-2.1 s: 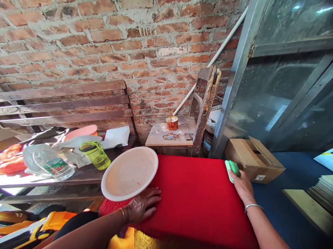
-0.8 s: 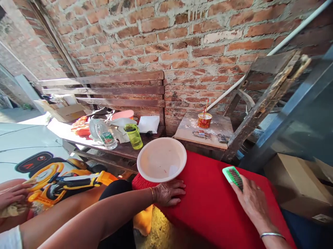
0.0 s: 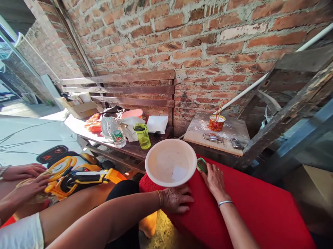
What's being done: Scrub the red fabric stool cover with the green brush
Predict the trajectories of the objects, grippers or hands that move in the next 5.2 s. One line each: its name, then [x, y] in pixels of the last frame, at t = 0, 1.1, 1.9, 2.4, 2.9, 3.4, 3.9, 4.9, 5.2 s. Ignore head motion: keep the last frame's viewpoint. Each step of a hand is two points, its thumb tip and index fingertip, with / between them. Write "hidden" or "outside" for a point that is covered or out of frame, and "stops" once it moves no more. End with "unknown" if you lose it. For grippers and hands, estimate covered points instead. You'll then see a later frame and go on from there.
green scrub brush: [202, 167] [285, 193] [247, 194] outside [258, 214] [290, 233] outside outside outside
left hand: [189, 212]/[193, 202] [190, 210]/[194, 202] [189, 207]/[194, 202] [189, 206]/[194, 202] stops
right hand: [204, 170]/[206, 164] [282, 193]/[299, 201] [247, 199]/[256, 196] [322, 243]/outside [260, 223]/[268, 217] unknown

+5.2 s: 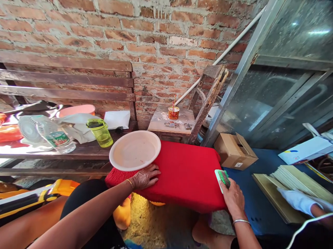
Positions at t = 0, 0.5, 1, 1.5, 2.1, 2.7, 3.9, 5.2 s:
green scrub brush: [222, 180] [239, 197] [242, 202] [184, 180] [160, 177] [167, 168] [179, 175] [164, 181]
left hand: [157, 178]/[161, 174] [157, 178]/[161, 174] [158, 177]/[162, 175] [158, 180]/[157, 180] [137, 163]/[142, 160] [144, 169]/[141, 169] stops
right hand: [223, 180]/[229, 179] [238, 194]/[243, 199] [238, 198]/[245, 204] [182, 183]/[188, 178] [158, 180]/[165, 173] [165, 170]/[171, 168] [176, 175]/[184, 173] [161, 186]/[168, 181]

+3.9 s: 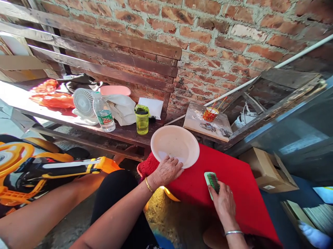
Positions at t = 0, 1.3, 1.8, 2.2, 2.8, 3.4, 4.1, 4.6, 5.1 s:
green scrub brush: [212, 183] [200, 187] [200, 189] [202, 190] [201, 188] [203, 191] [204, 194] [193, 184] [191, 180]
right hand: [211, 183]/[216, 182] [198, 191]/[202, 187] [200, 194]/[204, 188] [202, 193]/[205, 190] [201, 193]/[204, 187] [201, 193]/[205, 189] [204, 197]/[207, 192] [192, 190]/[196, 185] [188, 184]/[193, 180]

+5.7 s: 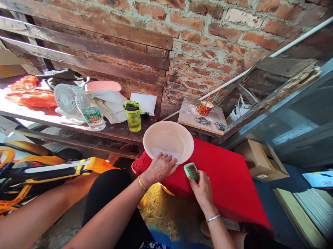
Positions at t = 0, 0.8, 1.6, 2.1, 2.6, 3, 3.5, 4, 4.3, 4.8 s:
green scrub brush: [192, 172] [202, 167] [215, 182] [262, 201] [246, 185] [221, 170] [229, 173] [233, 177] [249, 184] [215, 180]
left hand: [176, 165]/[173, 163] [182, 171]/[185, 164] [179, 192]/[186, 173] [175, 187]/[182, 171] [175, 187]/[181, 171] [175, 189]/[182, 171] [177, 190]/[183, 171] [177, 190]/[184, 172] [179, 190]/[185, 172] [180, 190]/[184, 172]
right hand: [191, 174]/[195, 171] [201, 168]/[205, 166] [216, 186]/[217, 182] [259, 201]/[267, 204] [246, 188]/[250, 187] [221, 175]/[224, 171] [228, 177]/[233, 175] [233, 180]/[237, 178] [249, 184]/[253, 186] [215, 184]/[217, 180]

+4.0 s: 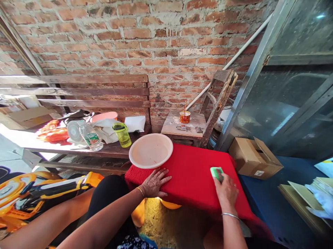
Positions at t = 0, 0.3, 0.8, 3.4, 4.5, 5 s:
green scrub brush: [217, 174] [233, 179] [199, 180] [218, 173] [213, 168] [189, 161]
left hand: [166, 196]/[171, 177] [166, 196]/[171, 177] [167, 196]/[171, 177] [170, 191]/[172, 175] stops
right hand: [217, 177]/[222, 175] [231, 178]/[239, 180] [198, 184]/[202, 180] [207, 170]/[214, 171] [209, 167]/[215, 166] [188, 162]/[192, 159]

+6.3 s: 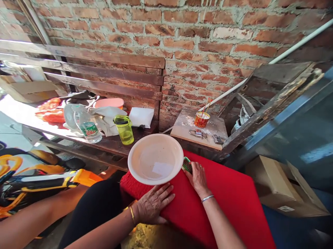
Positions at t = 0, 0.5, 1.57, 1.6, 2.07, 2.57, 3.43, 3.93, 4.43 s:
green scrub brush: [187, 165] [253, 179] [202, 156] [206, 157] [267, 193] [185, 168] [229, 192] [260, 210] [267, 207]
left hand: [167, 224]/[174, 195] [166, 222]/[174, 196] [167, 222]/[174, 196] [167, 222]/[174, 196] [166, 221]/[174, 195] [166, 221]/[174, 195] [165, 219]/[173, 194] [163, 215]/[173, 193] [163, 216]/[173, 193]
right hand: [186, 168]/[189, 165] [249, 178]/[257, 178] [202, 159]/[206, 156] [205, 160]/[210, 157] [262, 189]/[273, 193] [183, 171]/[186, 167] unknown

